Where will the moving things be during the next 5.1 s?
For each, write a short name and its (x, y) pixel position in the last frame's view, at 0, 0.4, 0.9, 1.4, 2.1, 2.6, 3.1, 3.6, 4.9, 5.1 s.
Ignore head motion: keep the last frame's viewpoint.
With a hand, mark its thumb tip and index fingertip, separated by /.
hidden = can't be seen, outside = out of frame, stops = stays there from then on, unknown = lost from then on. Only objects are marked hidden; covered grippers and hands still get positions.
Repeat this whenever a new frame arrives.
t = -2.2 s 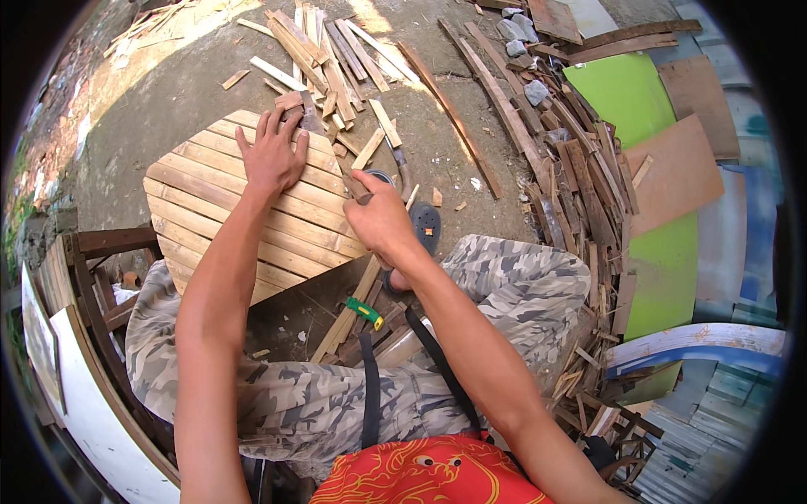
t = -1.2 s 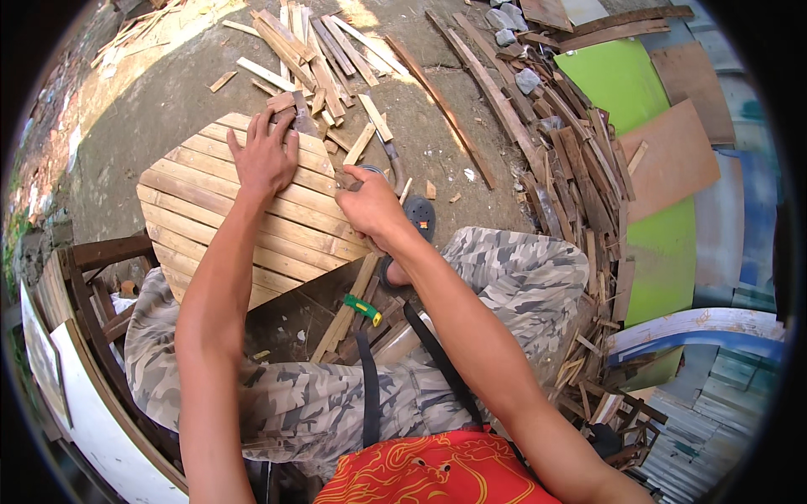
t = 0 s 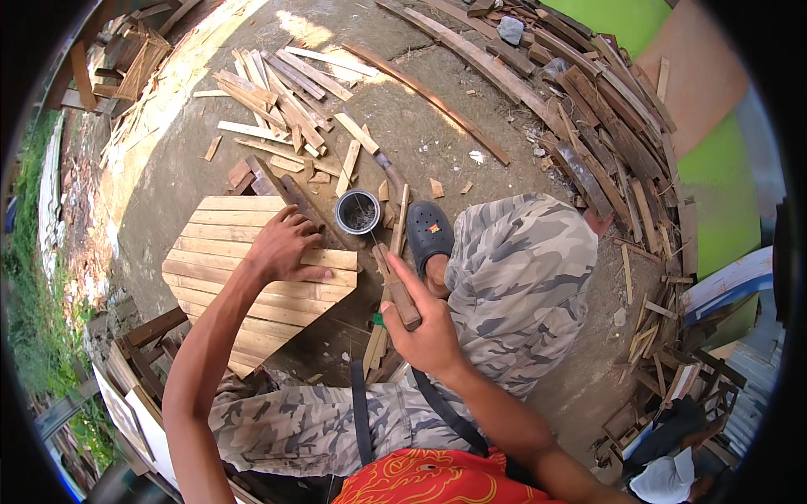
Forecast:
polygonal slatted wooden panel: (252, 275) (256, 274) (261, 273) (261, 274) (254, 279) (247, 281) (244, 276) (234, 283) stops
hand saw with wooden handle: (377, 247) (381, 240) (378, 232) (386, 234) (394, 219) (368, 206) (348, 236) (306, 267) (328, 251) (339, 264)
left hand: (331, 277)/(317, 242) (310, 209)/(297, 201) (337, 241)/(316, 221) (210, 219)/(195, 216) (199, 317)/(210, 334) (195, 329)/(215, 339) (202, 319)/(186, 330) (282, 239)/(254, 234) (269, 224)/(240, 206) (343, 279)/(327, 241)
right hand: (390, 307)/(395, 252) (390, 306)/(398, 251) (388, 307)/(397, 252) (383, 309)/(373, 277) (367, 271)/(376, 255) (345, 247)/(350, 231) (348, 247)/(347, 228) (351, 335)/(357, 291) (366, 332)/(371, 281) (368, 330)/(373, 280)

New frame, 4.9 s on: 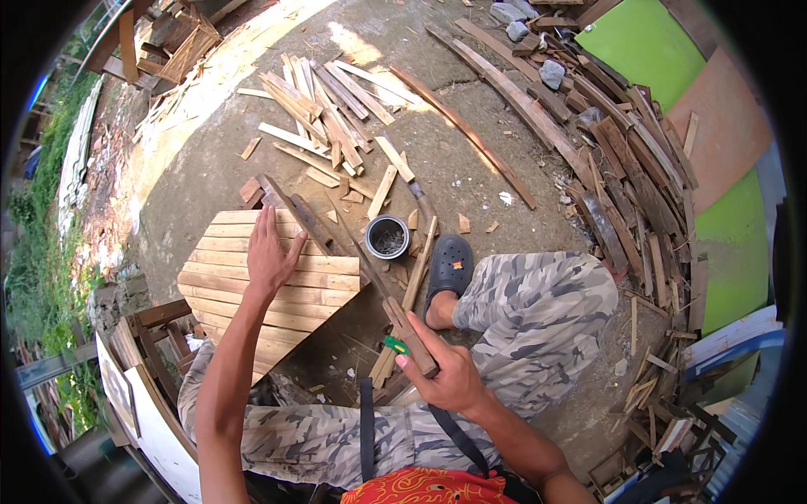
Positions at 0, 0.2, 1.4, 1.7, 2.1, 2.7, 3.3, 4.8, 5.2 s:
hand saw with wooden handle: (373, 273) (384, 288) (338, 299) (312, 241) (347, 297) (309, 237) (310, 238) (314, 242) (362, 312)
left hand: (307, 234)/(279, 209) (376, 302)/(365, 261) (329, 258)/(295, 246) (321, 260)/(292, 247) (324, 260)/(294, 248) (324, 259)/(295, 248) (324, 260)/(297, 247) (319, 266)/(297, 253) unknown
right hand: (399, 361)/(413, 311) (403, 359)/(416, 309) (389, 390)/(393, 342) (343, 309)/(348, 271) (400, 400)/(401, 349) (333, 283)/(339, 248) (341, 290)/(344, 255) (368, 326)/(371, 284) (424, 423)/(417, 370)

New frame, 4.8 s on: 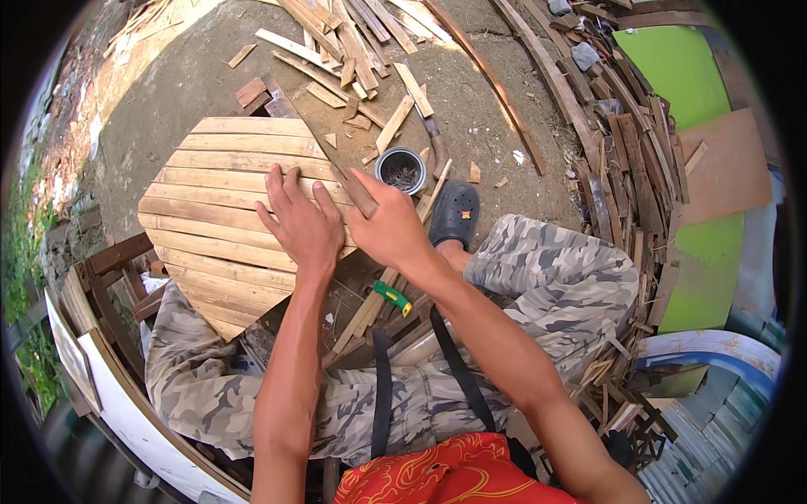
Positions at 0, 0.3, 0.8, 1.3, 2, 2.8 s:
hand saw with wooden handle: (330, 160) (387, 252) (386, 259) (394, 252) (424, 286) (337, 158)
right hand: (387, 268)/(393, 219) (455, 384)/(456, 326) (437, 370)/(438, 306) (439, 344)/(440, 293) (485, 403)/(487, 351) (371, 218)/(369, 177)

